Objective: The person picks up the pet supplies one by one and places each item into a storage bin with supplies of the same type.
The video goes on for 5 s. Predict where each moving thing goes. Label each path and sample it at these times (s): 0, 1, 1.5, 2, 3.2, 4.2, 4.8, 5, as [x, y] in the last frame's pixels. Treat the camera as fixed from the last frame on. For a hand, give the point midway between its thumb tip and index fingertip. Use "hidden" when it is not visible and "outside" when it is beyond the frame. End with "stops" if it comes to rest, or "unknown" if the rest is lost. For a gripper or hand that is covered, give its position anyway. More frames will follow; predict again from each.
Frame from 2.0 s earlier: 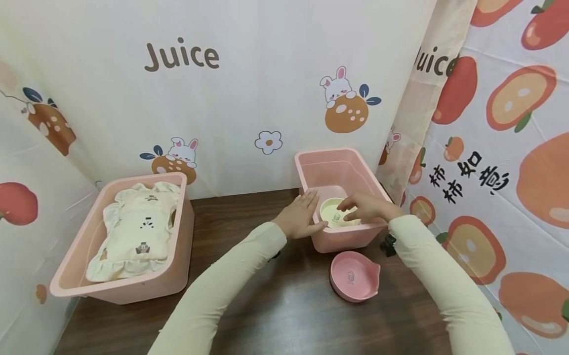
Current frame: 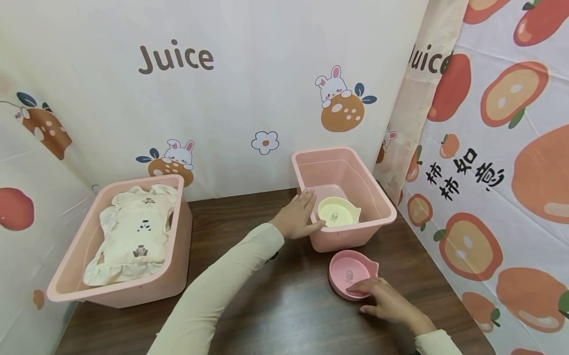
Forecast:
pink pet bowl: [353, 275] [353, 276] [352, 278] [350, 280] [364, 214] [340, 197] [338, 204] [336, 206]
right hand: [356, 304] [352, 303] [353, 305] [351, 310] [363, 245] [339, 213] stops

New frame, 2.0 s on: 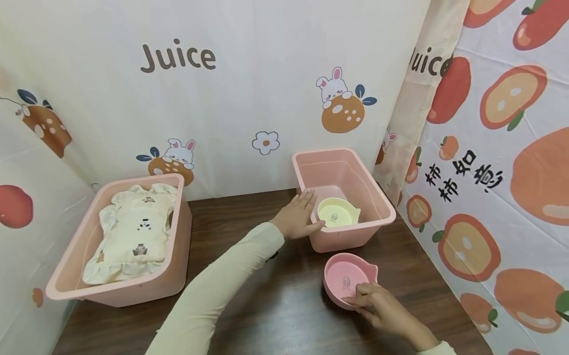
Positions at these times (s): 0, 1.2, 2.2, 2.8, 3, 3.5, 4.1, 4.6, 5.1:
pink pet bowl: [349, 280] [365, 214] [340, 198] [337, 204] [336, 206] stops
right hand: [351, 310] [364, 245] [339, 214] [338, 216] [338, 217] [338, 219] stops

